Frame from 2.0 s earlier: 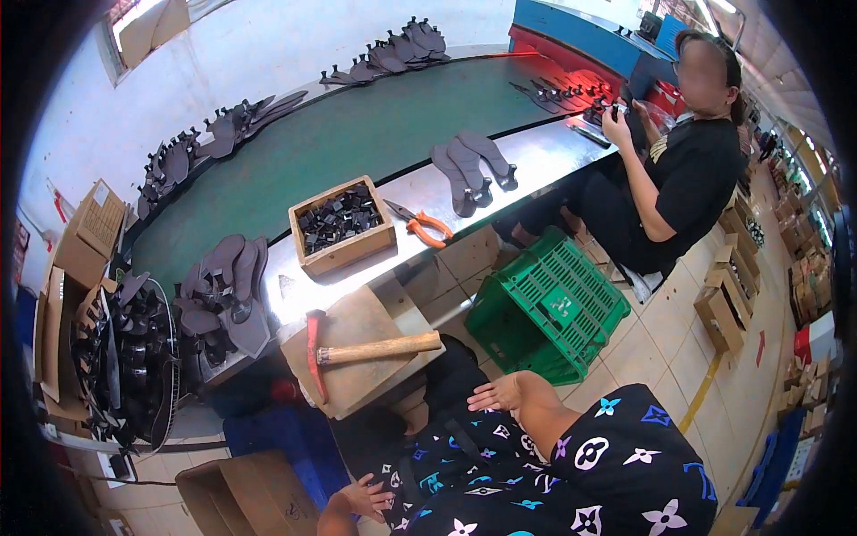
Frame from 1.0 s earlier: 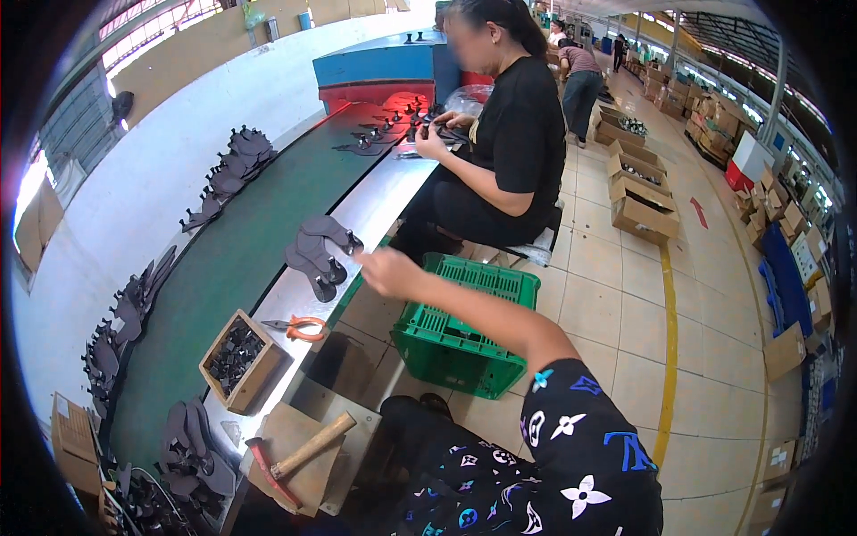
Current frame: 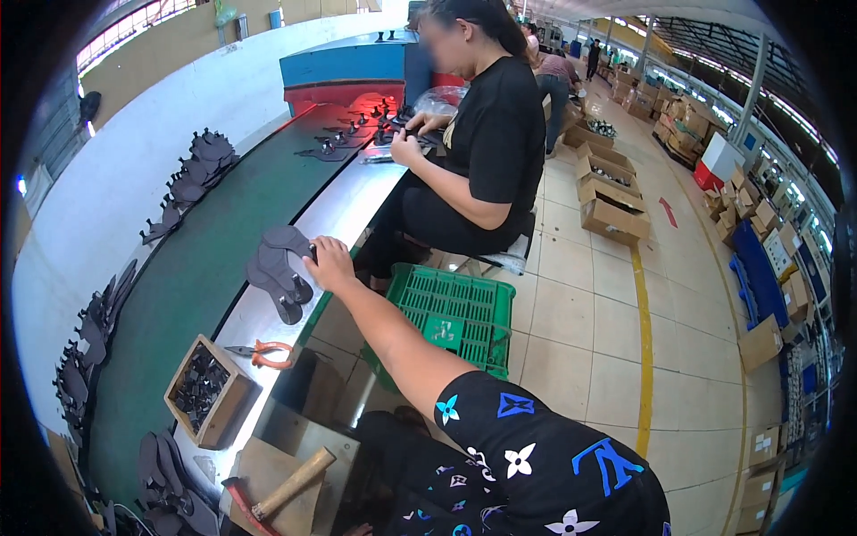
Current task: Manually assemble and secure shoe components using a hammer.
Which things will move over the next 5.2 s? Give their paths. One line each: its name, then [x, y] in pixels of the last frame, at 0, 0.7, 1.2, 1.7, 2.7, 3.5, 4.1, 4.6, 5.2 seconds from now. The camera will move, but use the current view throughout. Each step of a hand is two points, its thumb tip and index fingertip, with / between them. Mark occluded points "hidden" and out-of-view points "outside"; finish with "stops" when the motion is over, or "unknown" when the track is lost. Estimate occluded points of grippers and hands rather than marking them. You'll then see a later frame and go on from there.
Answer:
red-headed hammer with wooden handle: [279, 496] [279, 496] [279, 496] [328, 438] [349, 420] [360, 416] [309, 395] [300, 454] [308, 461]
black high-heeled shoe sole: [293, 241] [281, 405] outside [294, 509] [286, 505] stops
small black heel tip: hidden hidden hidden hidden hidden hidden [250, 458] [288, 515] [289, 510]
left hand: outside/[376, 534] outside outside [259, 494]/[228, 486] [211, 454]/[201, 449] [191, 407]/[192, 399] [242, 472]/[239, 461] [288, 531]/[277, 516] [294, 519]/[289, 508]
right hand: [304, 259]/[312, 241] [244, 264]/[233, 258] [308, 519]/[244, 490] [353, 436]/[341, 430] [350, 437]/[343, 416] [367, 436]/[353, 419] [298, 449]/[282, 437] [302, 522]/[288, 506] [302, 516]/[283, 499]

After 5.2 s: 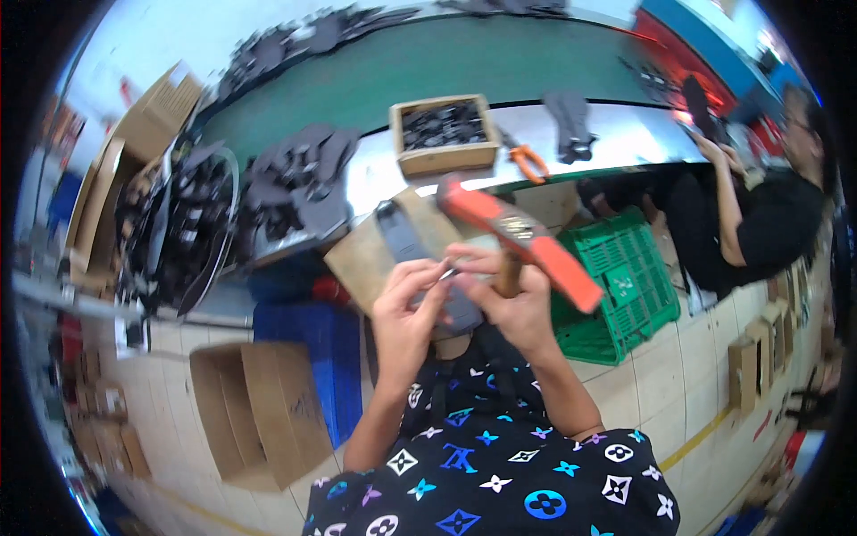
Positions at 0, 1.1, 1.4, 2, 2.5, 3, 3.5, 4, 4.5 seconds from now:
red-headed hammer with wooden handle: [513, 255] [444, 179] [405, 190] [398, 198] [429, 210] [533, 192] [471, 184] [416, 249] [416, 249]
black high-heeled shoe sole: [415, 255] [432, 284] [434, 277] [439, 278] [438, 282] [442, 280] [463, 341] [451, 419] [486, 451]
small black heel tip: [449, 272] [392, 218] [396, 216] [397, 214] [401, 216] [404, 217] [410, 272] [421, 359] [470, 405]
left hand: [440, 283]/[444, 271] [399, 225]/[393, 214] [407, 224]/[397, 209] [407, 223]/[400, 206] [406, 227]/[399, 205] [421, 248]/[375, 189] [432, 300]/[426, 288] [428, 384]/[448, 392] [477, 428]/[500, 439]
right hand: [458, 286]/[458, 259] [434, 211]/[429, 197] [409, 213]/[402, 200] [409, 213]/[404, 201] [447, 241]/[446, 219] [484, 245]/[471, 230] [476, 222]/[470, 198] [440, 330]/[416, 332] [479, 399]/[461, 396]

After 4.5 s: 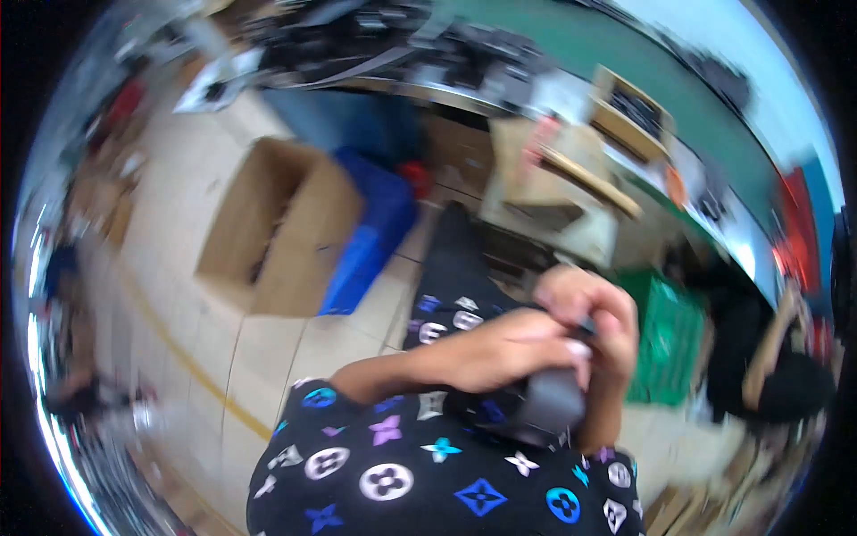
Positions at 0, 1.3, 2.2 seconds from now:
black high-heeled shoe sole: [552, 391] [586, 260] [629, 213]
small black heel tip: [584, 330] [582, 197] [606, 139]
left hand: [586, 354]/[579, 384] [591, 202]/[599, 243] [627, 153]/[619, 157]
right hand: [609, 324]/[568, 319] [614, 199]/[564, 193] [651, 219]/[635, 199]

